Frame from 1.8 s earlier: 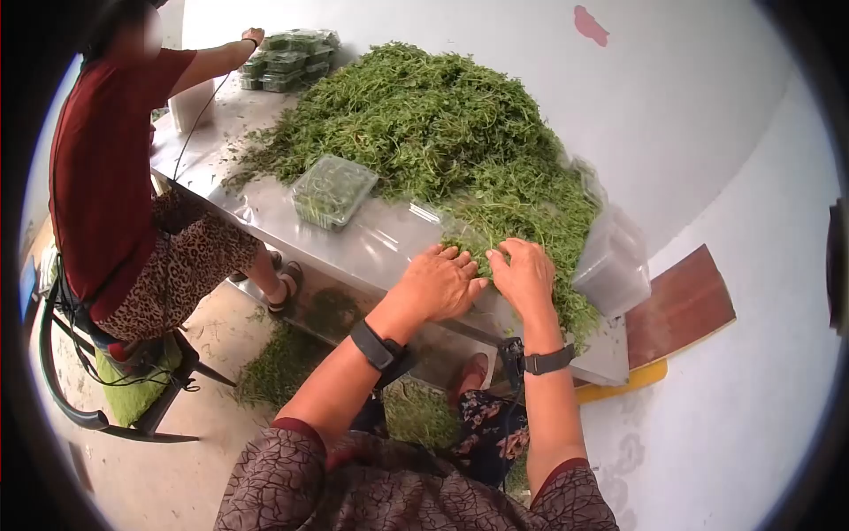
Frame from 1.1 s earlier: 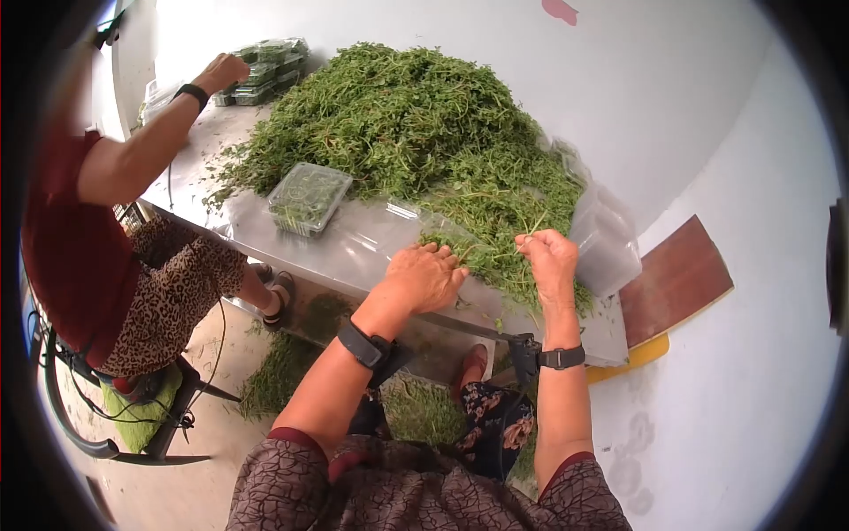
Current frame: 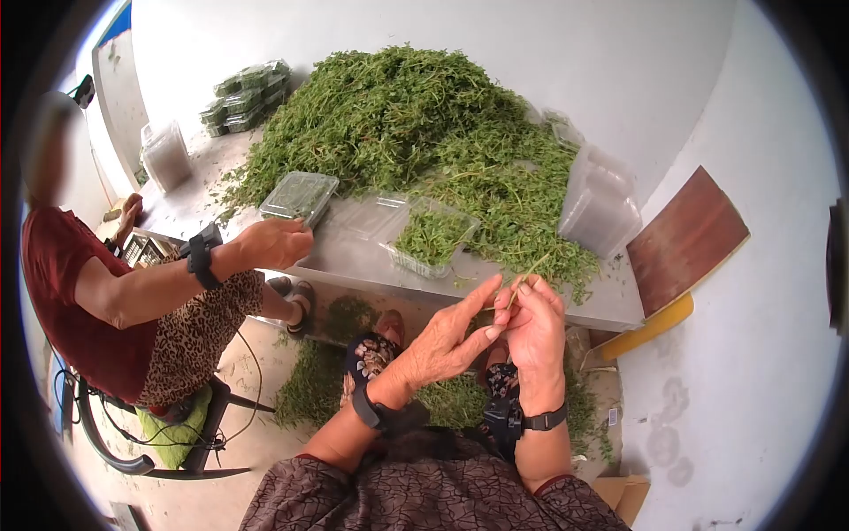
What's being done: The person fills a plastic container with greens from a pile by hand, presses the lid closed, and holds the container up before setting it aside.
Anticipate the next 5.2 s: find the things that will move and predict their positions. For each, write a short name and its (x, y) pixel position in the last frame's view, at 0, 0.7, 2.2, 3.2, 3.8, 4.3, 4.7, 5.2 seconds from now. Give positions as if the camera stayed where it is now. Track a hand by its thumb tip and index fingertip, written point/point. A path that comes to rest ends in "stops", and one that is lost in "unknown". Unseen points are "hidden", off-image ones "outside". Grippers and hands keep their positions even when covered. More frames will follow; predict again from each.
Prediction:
thin green stem: (523, 280) (519, 305) hidden hidden hidden hidden hidden hidden
small bunch of leafy greens: hidden hidden hidden hidden hidden (508, 210) (523, 203) (431, 221)
left hand: (497, 334)/(497, 278) (489, 358)/(500, 357) (407, 229)/(406, 212) (413, 354)/(404, 356) (436, 355)/(425, 358) (449, 359)/(439, 360) stops
right hand: (526, 283)/(516, 287) (521, 318)/(516, 323) (513, 295)/(516, 278) (528, 203)/(520, 197) (484, 239)/(486, 208) (512, 213)/(505, 206) (526, 194)/(519, 187) (470, 180)/(469, 182)

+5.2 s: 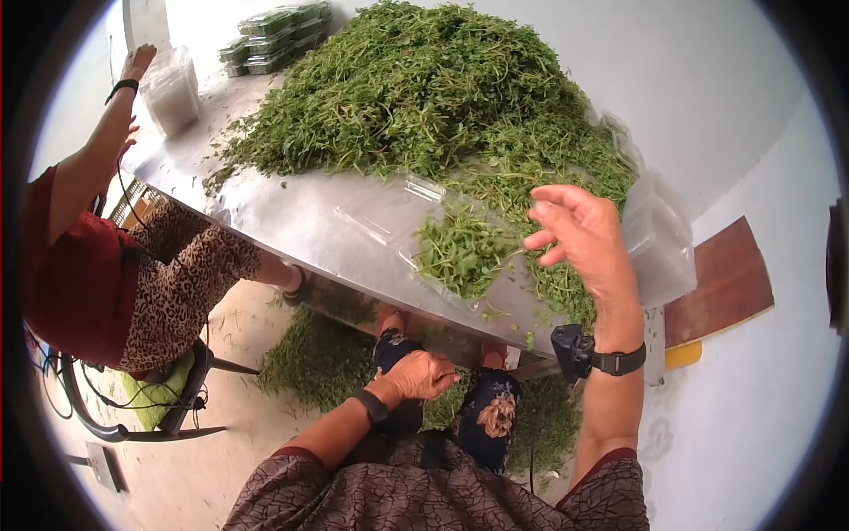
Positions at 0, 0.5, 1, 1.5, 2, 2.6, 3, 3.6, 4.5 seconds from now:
left hand: (455, 378)/(441, 377) (456, 379)/(444, 377) (460, 382)/(446, 379) (462, 382)/(449, 380) (461, 381)/(449, 379) (461, 381)/(448, 379) (463, 381)/(449, 378) (446, 374)/(437, 374) (462, 299)/(457, 271)
right hand: (539, 201)/(532, 197) (557, 255)/(566, 235) (561, 272)/(562, 267) (532, 233)/(544, 230) (574, 253)/(569, 240) (571, 262)/(563, 246) (541, 224)/(543, 204) (535, 289)/(532, 279) (521, 300)/(523, 294)

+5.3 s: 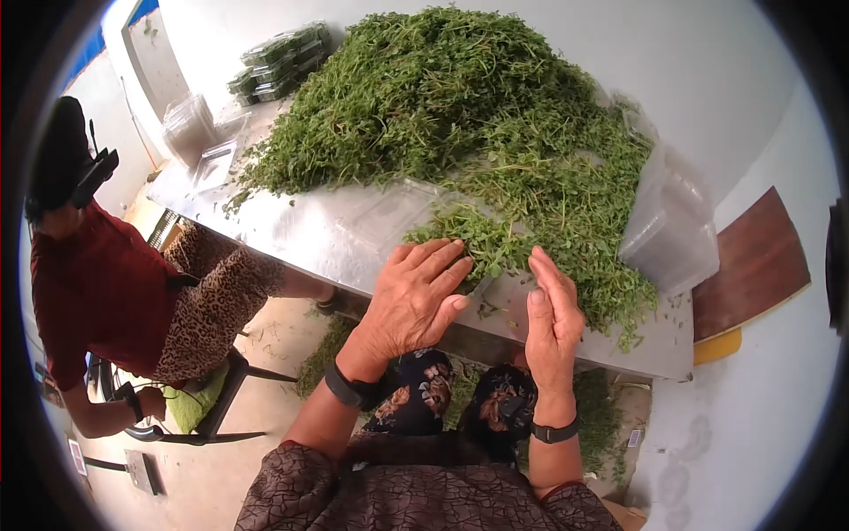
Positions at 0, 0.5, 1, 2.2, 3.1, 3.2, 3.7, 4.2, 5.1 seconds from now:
clear plastic clamshell container: (466, 248) (446, 244) (435, 254) (451, 250) (463, 237) (462, 238) stops
left hand: (469, 298)/(465, 260) (468, 302)/(465, 262) (390, 281)/(393, 240) (444, 289)/(453, 250) (469, 282)/(475, 243) (472, 282)/(474, 246) (477, 278)/(470, 254) (476, 280)/(470, 255) (470, 269)/(478, 248)
right hand: (535, 288)/(534, 258) (474, 255)/(475, 234) (517, 229)/(502, 208) (513, 268)/(507, 246) (515, 236)/(512, 221) (502, 241)/(502, 228) (520, 242)/(516, 217) (509, 233)/(505, 204) (517, 223)/(510, 221)

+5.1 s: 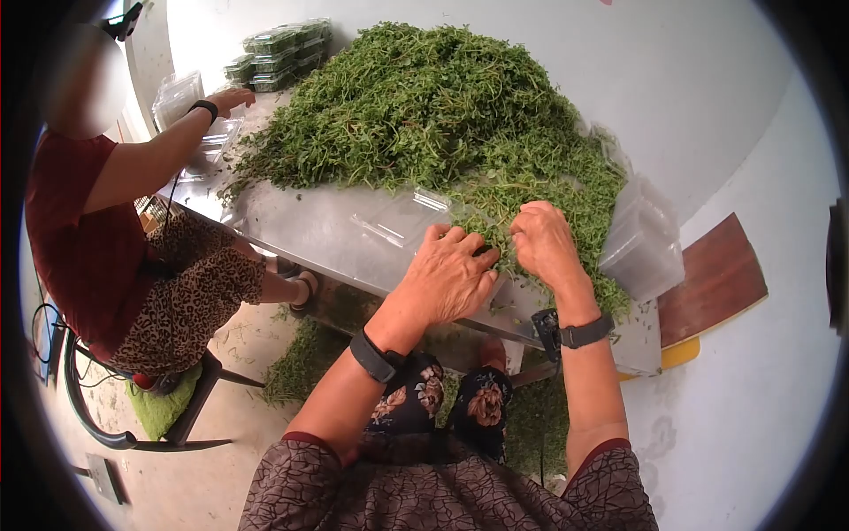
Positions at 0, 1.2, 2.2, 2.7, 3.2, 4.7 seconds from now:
clear plastic clamshell container: (480, 247) (482, 246) (476, 252) (479, 256) (476, 252) (503, 276)
left hand: (489, 271)/(493, 253) (486, 273)/(496, 247) (454, 312)/(459, 277) (468, 325)/(472, 287) (476, 315)/(477, 276) (503, 279)/(535, 241)
right hand: (522, 235)/(516, 232) (648, 311)/(654, 291) (499, 306)/(501, 276) (501, 298)/(503, 275) (499, 279)/(501, 254) (516, 305)/(527, 281)

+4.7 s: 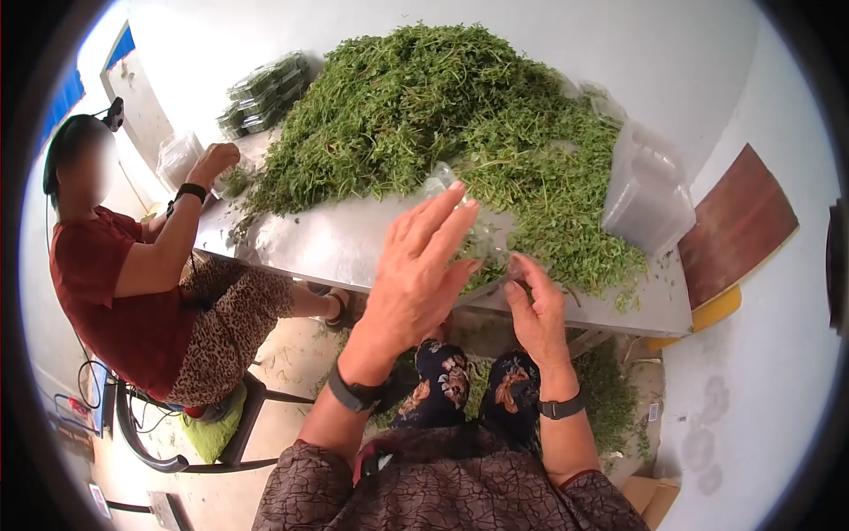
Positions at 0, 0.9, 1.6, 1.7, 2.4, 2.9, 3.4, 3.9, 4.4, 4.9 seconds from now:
clear plastic clamshell container: (475, 255) (466, 320) (430, 411) (431, 411) (432, 438) (439, 446) (440, 449) (444, 446) (448, 444) (451, 443)
left hand: (466, 258)/(480, 212) (421, 308)/(406, 298) (410, 427)/(398, 388) (409, 428)/(395, 393) (417, 407)/(414, 378) (437, 436)/(436, 415) (437, 441)/(440, 417) (435, 433)/(434, 418) (431, 415)/(441, 409) (415, 412)/(418, 409)
right hand: (505, 283)/(515, 256) (520, 313)/(518, 283) (470, 394)/(468, 368) (473, 395)/(469, 373) (475, 414)/(460, 399) (472, 419)/(460, 405) (471, 429)/(460, 419) (474, 422)/(464, 413) (481, 415)/(471, 406) (492, 417)/(485, 409)

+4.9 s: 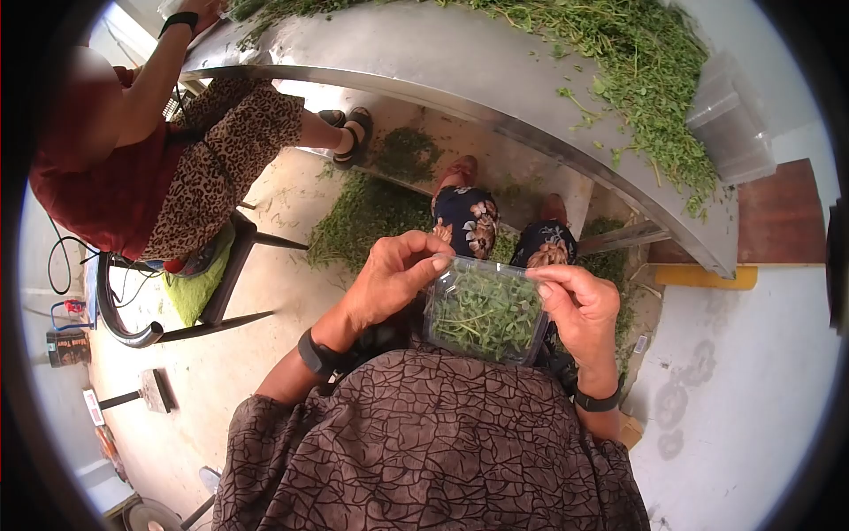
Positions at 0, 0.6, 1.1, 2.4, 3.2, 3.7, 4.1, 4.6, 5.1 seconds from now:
clear plastic clamshell container: (486, 311) (490, 320) (490, 320) (509, 308) (518, 292) (555, 200) (534, 79) (518, 73) (518, 73)
left hand: (448, 260)/(450, 258) (448, 272)/(452, 267) (446, 276)/(444, 277) (451, 298)/(446, 282) (467, 265)/(462, 248) (444, 192)/(451, 154) (458, 152)/(456, 107) (470, 120)/(443, 51) (571, 123)/(553, 51)
right hand: (543, 286)/(538, 274) (552, 295)/(553, 292) (553, 306)/(556, 304) (570, 339)/(589, 330) (585, 316)/(600, 313) (676, 228)/(661, 241) (612, 128)/(592, 126) (603, 195)/(580, 194) (548, 261)/(542, 266)

